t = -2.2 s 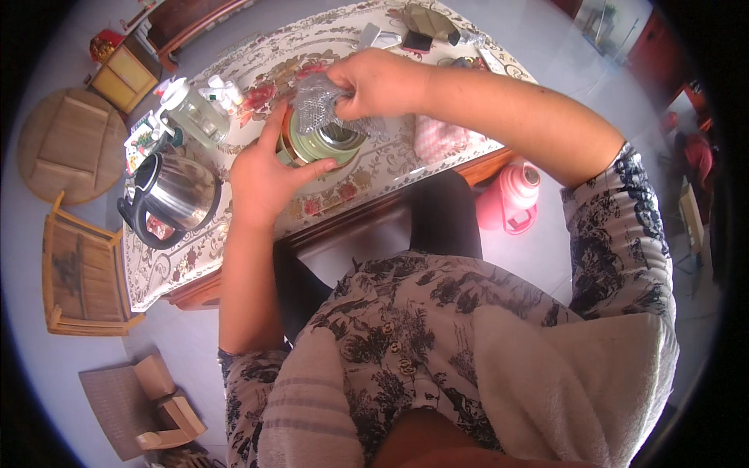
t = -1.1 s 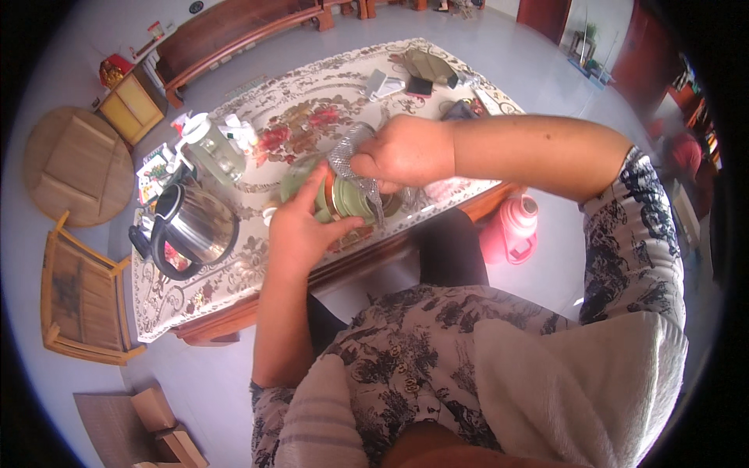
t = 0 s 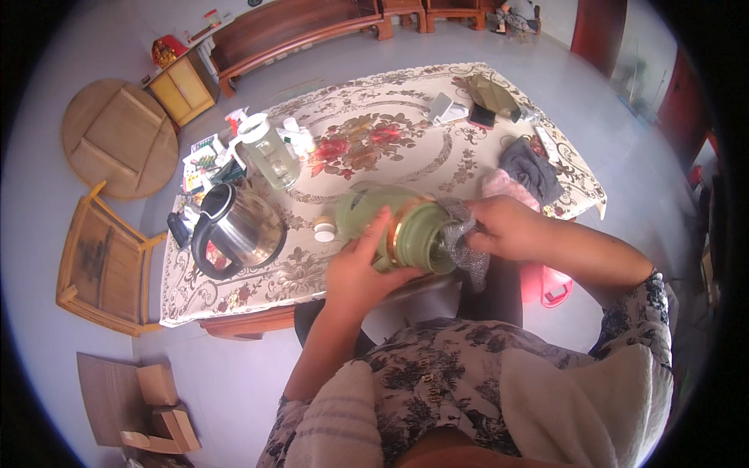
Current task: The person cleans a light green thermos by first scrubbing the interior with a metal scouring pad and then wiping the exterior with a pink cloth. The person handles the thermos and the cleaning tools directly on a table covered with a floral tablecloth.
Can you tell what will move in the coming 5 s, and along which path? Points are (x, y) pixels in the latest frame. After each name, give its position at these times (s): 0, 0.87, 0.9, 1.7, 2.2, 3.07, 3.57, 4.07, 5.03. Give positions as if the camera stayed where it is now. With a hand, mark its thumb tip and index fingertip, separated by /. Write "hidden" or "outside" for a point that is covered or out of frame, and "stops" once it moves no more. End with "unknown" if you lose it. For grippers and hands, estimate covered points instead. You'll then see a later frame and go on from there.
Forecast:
light green thermos: (393, 227) (381, 224) (379, 222) (377, 224) (370, 221) (370, 213) (388, 203) (387, 215) (389, 211)
silver mesh scouring pad: (465, 240) (421, 252) (417, 253) (408, 265) (406, 261) (390, 229) (419, 186) (438, 198) (438, 219)
left hand: (414, 274)/(385, 211) (407, 281)/(393, 222) (404, 280)/(392, 223) (404, 281)/(390, 223) (402, 284)/(380, 222) (394, 247)/(389, 199) (386, 236)/(356, 185) (398, 255)/(356, 205) (388, 262)/(353, 223)
right hand: (471, 240)/(473, 223) (453, 267)/(436, 253) (452, 271)/(433, 259) (442, 275)/(428, 264) (440, 267)/(424, 251) (426, 228)/(417, 218) (418, 184)/(417, 164) (438, 201)/(432, 181) (439, 219)/(444, 199)

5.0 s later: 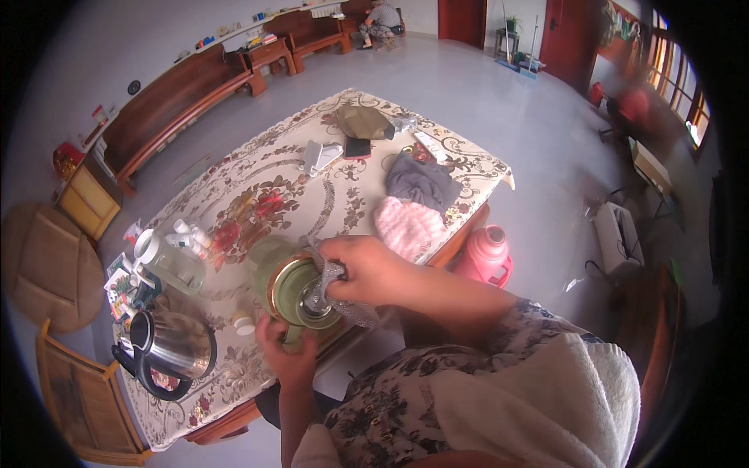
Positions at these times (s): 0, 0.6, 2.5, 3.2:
left hand: (312, 332)/(264, 310) (325, 327)/(323, 327) (332, 323)/(320, 311) (331, 325)/(323, 318)
right hand: (334, 284)/(331, 263) (346, 289)/(340, 265) (342, 298)/(337, 271) (343, 299)/(340, 275)

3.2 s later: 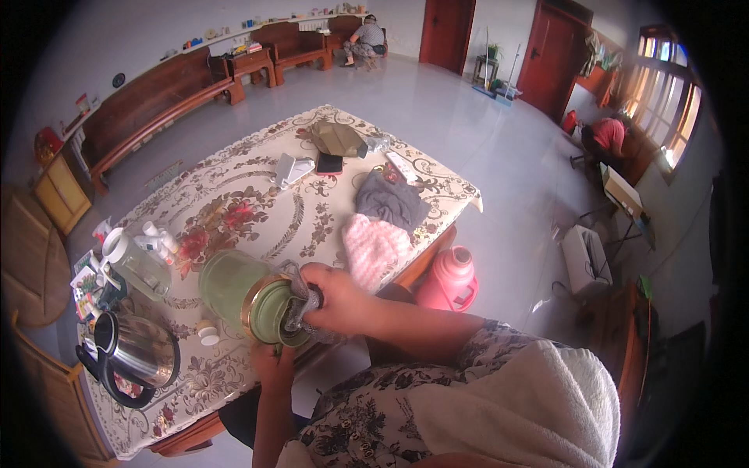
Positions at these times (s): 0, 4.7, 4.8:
silver mesh scouring pad: (302, 298) (333, 307) (334, 312)
right hand: (308, 313)/(305, 290) (323, 294)/(324, 281) (321, 299)/(322, 292)

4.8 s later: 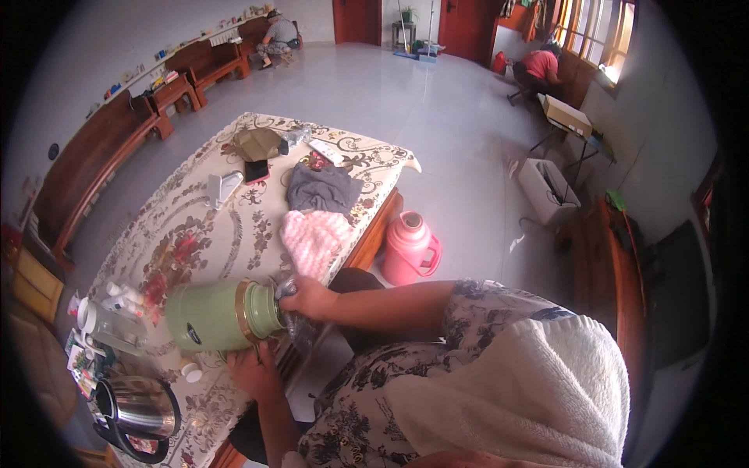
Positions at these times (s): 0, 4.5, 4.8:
light green thermos: (225, 315) (192, 307) (209, 307)
silver mesh scouring pad: (295, 314) (287, 263) (261, 235)
left hand: (261, 345)/(259, 342) (203, 344)/(201, 341) (200, 351)/(198, 352)
right hand: (278, 305)/(278, 298) (278, 265)/(271, 254) (248, 229)/(243, 217)

